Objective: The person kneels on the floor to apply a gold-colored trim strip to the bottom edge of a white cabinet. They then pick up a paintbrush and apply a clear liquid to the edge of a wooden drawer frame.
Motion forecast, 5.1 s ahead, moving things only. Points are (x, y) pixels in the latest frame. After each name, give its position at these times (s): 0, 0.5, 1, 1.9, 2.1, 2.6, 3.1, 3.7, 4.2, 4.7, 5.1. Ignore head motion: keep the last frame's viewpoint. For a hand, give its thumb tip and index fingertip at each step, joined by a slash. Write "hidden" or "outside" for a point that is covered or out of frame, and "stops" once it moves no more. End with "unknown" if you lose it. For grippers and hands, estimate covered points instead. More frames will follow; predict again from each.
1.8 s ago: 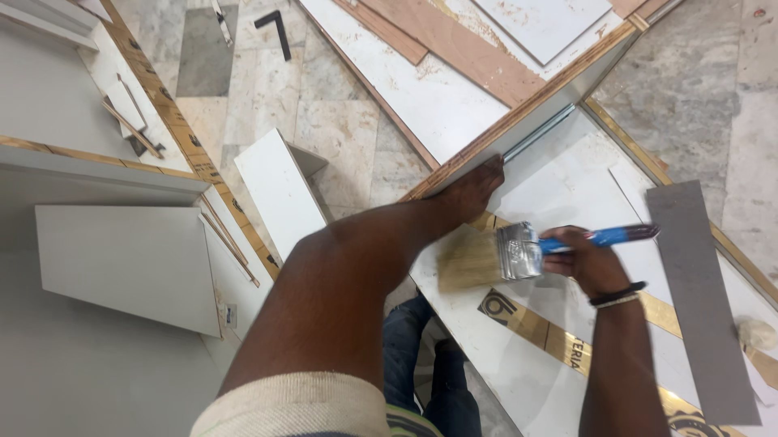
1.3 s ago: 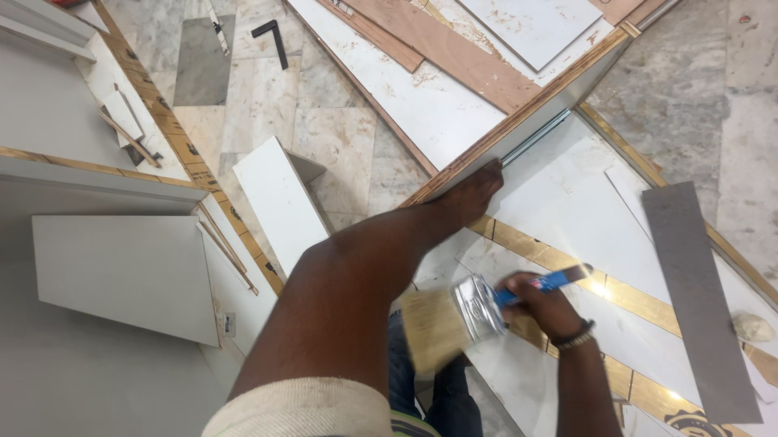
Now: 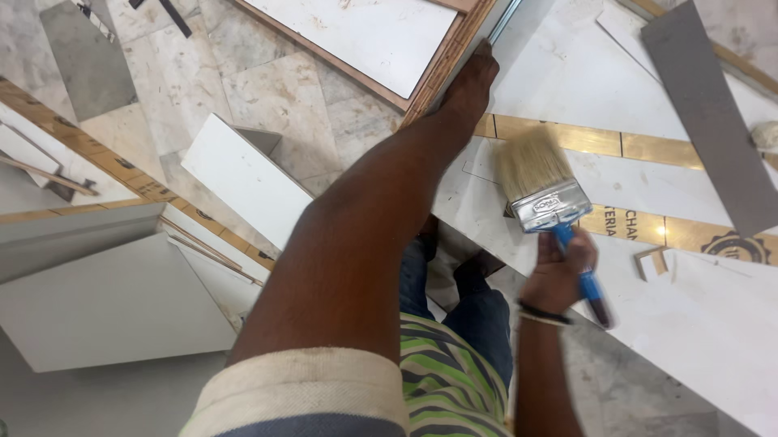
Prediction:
wide paintbrush with blue handle: (551, 209) (662, 261) (652, 199) (630, 140) (524, 145) (584, 123) (538, 144) (426, 249) (411, 278) (400, 270) (503, 191)
metal drawer slide rail: (498, 30) (498, 30) (448, 71) outside stops
left hand: (458, 103)/(481, 62) (476, 214)/(461, 173) (402, 211)/(363, 215) (536, 136)/(519, 106) (563, 22)/outside (467, 44)/(483, 3) (469, 74)/(466, 62) (458, 86)/(459, 67) (456, 81)/(458, 68) stops
right hand: (561, 248)/(552, 238) (676, 282)/(694, 267) (734, 203)/(699, 202) (692, 166)/(672, 157) (545, 162)/(542, 158) (582, 173)/(570, 168) (536, 195)/(520, 191) (463, 234)/(455, 235) (438, 266)/(430, 264) (427, 263)/(421, 262) (520, 223)/(508, 215)

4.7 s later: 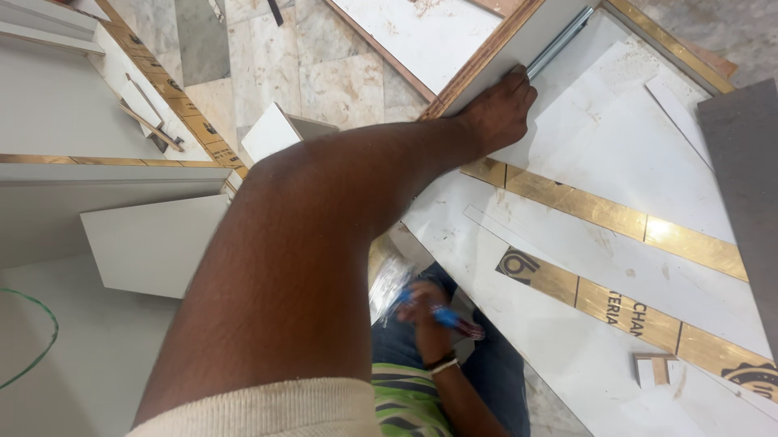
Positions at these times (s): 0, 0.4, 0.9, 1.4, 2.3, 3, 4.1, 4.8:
wide paintbrush with blue handle: (396, 293) (516, 242) (493, 257) (515, 250) (567, 143) (573, 124) (444, 267) (486, 227)
left hand: (492, 118)/(498, 104) (492, 118)/(497, 105) (491, 119)/(501, 102) (506, 106)/(513, 92) (510, 113)/(527, 77) (505, 119)/(518, 89) (498, 102)/(506, 79) (509, 101)/(517, 80)
right hand: (424, 293)/(421, 290) (524, 280)/(516, 268) (516, 284)/(508, 278) (533, 289)/(531, 279) (624, 157)/(616, 150) (626, 141)/(621, 135) (483, 264)/(469, 264) (502, 262)/(495, 245)

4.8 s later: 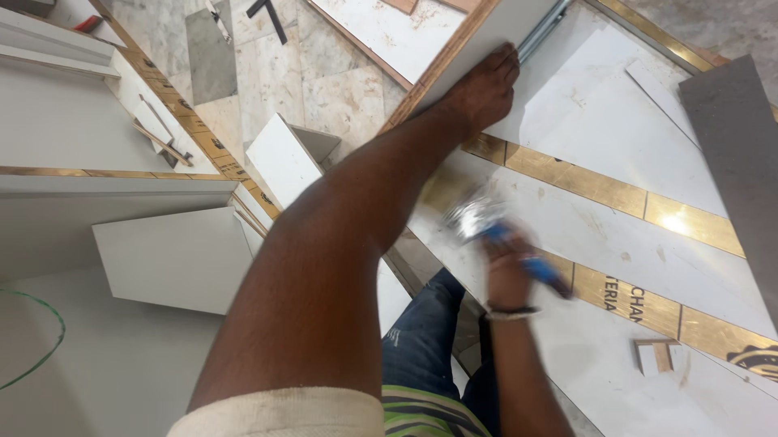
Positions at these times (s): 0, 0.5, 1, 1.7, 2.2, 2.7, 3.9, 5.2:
wide paintbrush with blue handle: (477, 218) (402, 319) (472, 232) (445, 281) (457, 272) (357, 298) (422, 280) (566, 316)
left hand: (492, 95)/(498, 74) (502, 97)/(509, 76) (507, 100)/(516, 74) (504, 106)/(524, 72) (508, 138)/(551, 99) (521, 218)/(544, 189) (549, 197)/(564, 173) (490, 234)/(485, 175)
right hand: (493, 253)/(486, 236) (419, 302)/(409, 300) (544, 264)/(513, 251) (467, 304)/(466, 291) (473, 310)/(471, 306) (382, 305)/(394, 306) (399, 316)/(416, 310) (627, 393)/(625, 356)

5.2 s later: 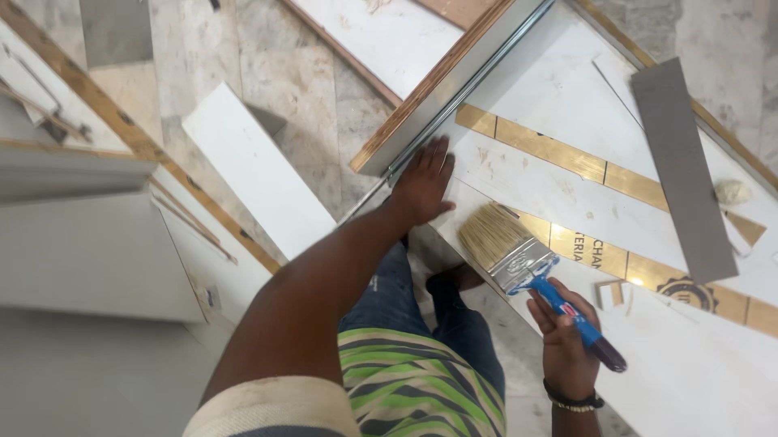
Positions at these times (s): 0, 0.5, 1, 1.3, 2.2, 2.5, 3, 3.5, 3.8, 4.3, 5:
wide paintbrush with blue handle: (525, 267) (643, 202) (650, 207) (596, 117) (554, 141) (575, 93) (516, 143) (624, 36) (578, 78) (532, 107) (499, 185)
plain narrow gold trim strip: (604, 172) (604, 172) (592, 208) (602, 212) stops
left hand: (454, 206)/(450, 153) (506, 202)/(488, 148) (519, 256)/(499, 200) (508, 221)/(498, 180) (493, 165)/(466, 131) (484, 171)/(461, 139) (490, 167)/(465, 136) (487, 161)/(463, 130) stops
right hand: (575, 318)/(570, 293) (732, 267)/(703, 249) (768, 270)/(714, 248) (656, 175)/(639, 164) (609, 184)/(597, 146) (607, 147)/(605, 108) (587, 161)/(564, 133) (612, 110)/(608, 79) (606, 136)/(594, 110) (572, 161)/(560, 130) (579, 199)/(556, 173)

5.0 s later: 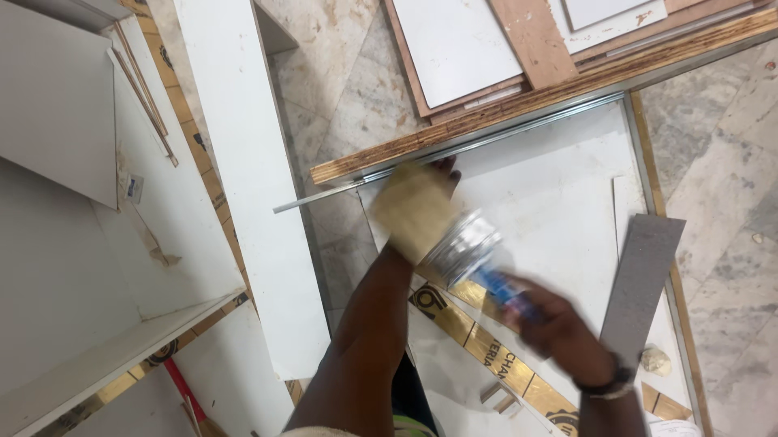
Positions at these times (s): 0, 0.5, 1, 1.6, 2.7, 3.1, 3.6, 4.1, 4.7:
wide paintbrush with blue handle: (462, 249) (493, 220) (608, 188) (564, 190) (504, 207) (492, 227) (616, 204) (489, 210) (574, 203)
left hand: (459, 212)/(456, 174) (462, 217)/(455, 175) (462, 213)/(457, 173) (461, 214)/(456, 175) (454, 223)/(451, 182) (448, 232)/(441, 190) (452, 229)/(448, 186) (460, 217)/(451, 172) (459, 211)/(455, 174)
right hand: (526, 304)/(519, 268) (529, 288)/(527, 248) (579, 255)/(589, 222) (568, 258)/(572, 224) (553, 254)/(558, 227) (540, 296)/(535, 251) (563, 264)/(577, 238) (536, 272)/(541, 236) (565, 266)/(577, 235)

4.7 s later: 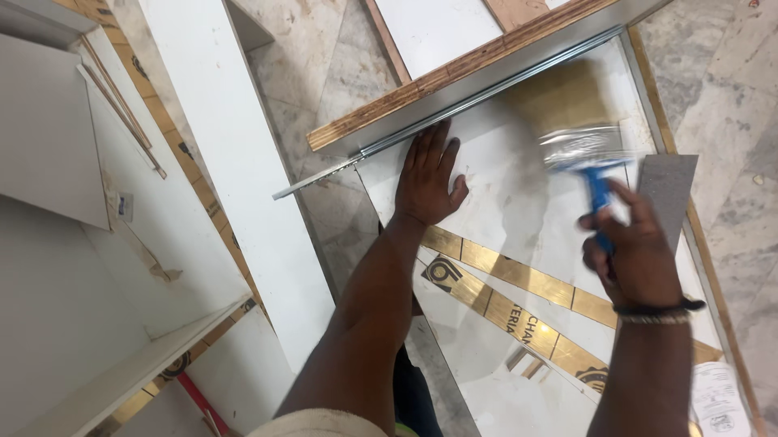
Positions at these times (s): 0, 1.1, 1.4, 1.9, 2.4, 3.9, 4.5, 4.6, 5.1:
wide paintbrush with blue handle: (583, 148) (555, 149) (519, 163) (601, 137) (665, 140) (343, 272) (338, 346) (379, 228) hidden
left hand: (462, 178)/(455, 139) (454, 179)/(449, 142) (456, 183)/(448, 140) (452, 186)/(445, 147) (451, 190)/(444, 150) (445, 85)/(395, 42) (431, 97)/(397, 81) stops
right hand: (582, 214)/(589, 182) (554, 209)/(558, 185) (546, 213)/(544, 188) (588, 204)/(594, 176) (611, 193)/(627, 174) (381, 301)/(371, 262) (352, 336)/(330, 312) (411, 277)/(410, 246) (335, 347)/(315, 324)

